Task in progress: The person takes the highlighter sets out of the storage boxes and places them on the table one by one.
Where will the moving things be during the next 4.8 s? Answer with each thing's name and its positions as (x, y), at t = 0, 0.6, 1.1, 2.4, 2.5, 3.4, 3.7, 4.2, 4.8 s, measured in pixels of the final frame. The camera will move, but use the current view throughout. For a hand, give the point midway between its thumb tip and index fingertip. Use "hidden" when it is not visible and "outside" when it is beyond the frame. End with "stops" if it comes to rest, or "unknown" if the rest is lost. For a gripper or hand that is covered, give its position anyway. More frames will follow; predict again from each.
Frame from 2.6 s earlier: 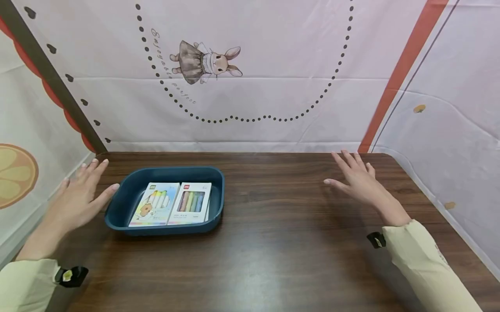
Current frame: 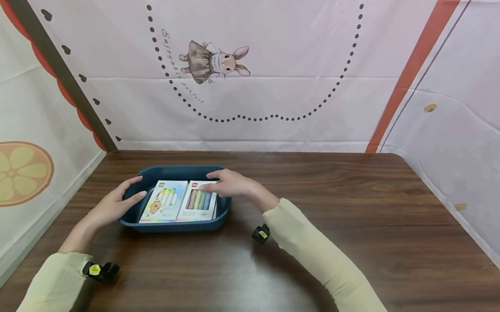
white highlighter box with window: (198, 201) (198, 201) (197, 201) (188, 200) (188, 201) (186, 198) stops
right hand: (199, 183) (199, 187) (198, 191) (190, 191) stops

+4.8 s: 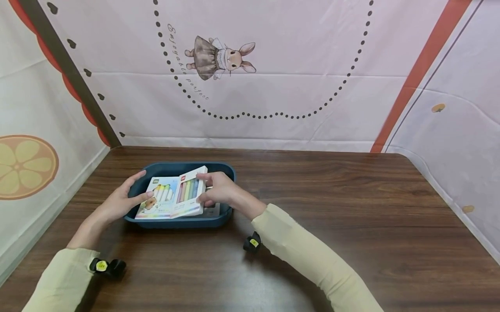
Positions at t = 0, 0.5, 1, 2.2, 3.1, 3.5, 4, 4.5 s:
white highlighter box with window: (190, 192) (191, 191) (194, 189) (223, 178) (245, 174) (251, 173) (258, 177) (262, 181)
right hand: (192, 189) (196, 187) (201, 185) (232, 176) (254, 172) (260, 171) (268, 176) (271, 179)

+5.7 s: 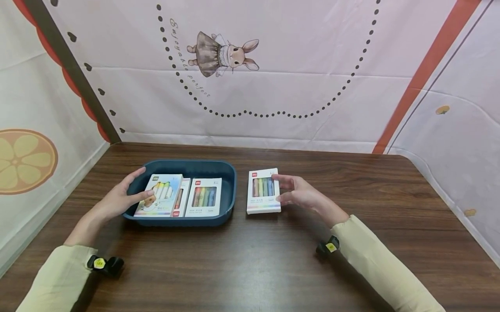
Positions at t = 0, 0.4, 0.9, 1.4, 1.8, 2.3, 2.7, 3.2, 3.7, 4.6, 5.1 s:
right hand: (271, 188) (270, 190) (269, 191) (270, 192) (271, 192) (273, 194) (275, 195) (273, 186) (263, 180) (239, 173) (226, 175)

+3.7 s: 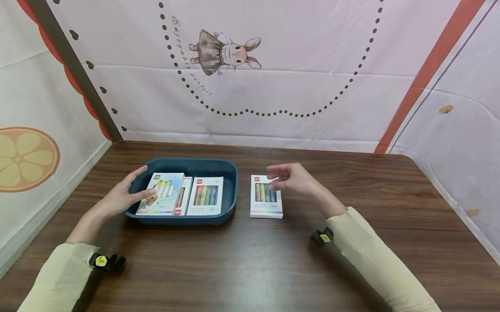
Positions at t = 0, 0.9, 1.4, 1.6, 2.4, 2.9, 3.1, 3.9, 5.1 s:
right hand: (265, 179) (241, 172) (228, 174) (224, 176) (209, 181) (206, 183) (205, 184) (204, 195) (203, 200)

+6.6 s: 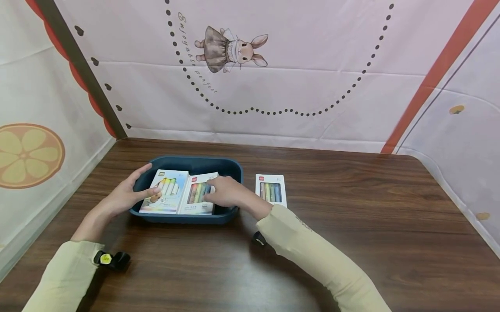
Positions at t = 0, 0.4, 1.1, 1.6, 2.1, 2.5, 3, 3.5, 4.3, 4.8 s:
white highlighter box with window: (198, 194) (198, 192) (197, 191) (197, 190) (197, 187) (199, 186) (206, 184) (212, 182) (232, 175) (244, 172)
right hand: (200, 190) (201, 189) (198, 190) (198, 189) (202, 185) (207, 183) (215, 181) (221, 180) (240, 175) (254, 171)

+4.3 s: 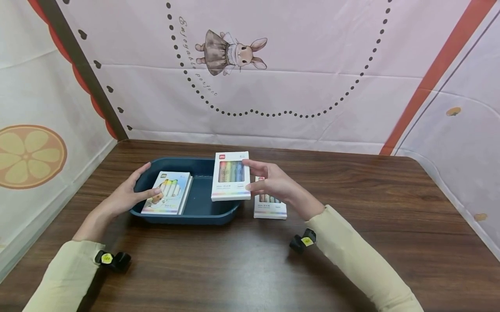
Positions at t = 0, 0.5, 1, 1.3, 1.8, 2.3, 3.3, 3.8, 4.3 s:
white highlighter box with window: (231, 176) (243, 173) (255, 170) (263, 169) (276, 166) (284, 167) (299, 168) (305, 169) (311, 171)
right hand: (240, 175) (253, 172) (265, 170) (273, 169) (287, 167) (296, 167) (310, 169) (317, 169) (321, 171)

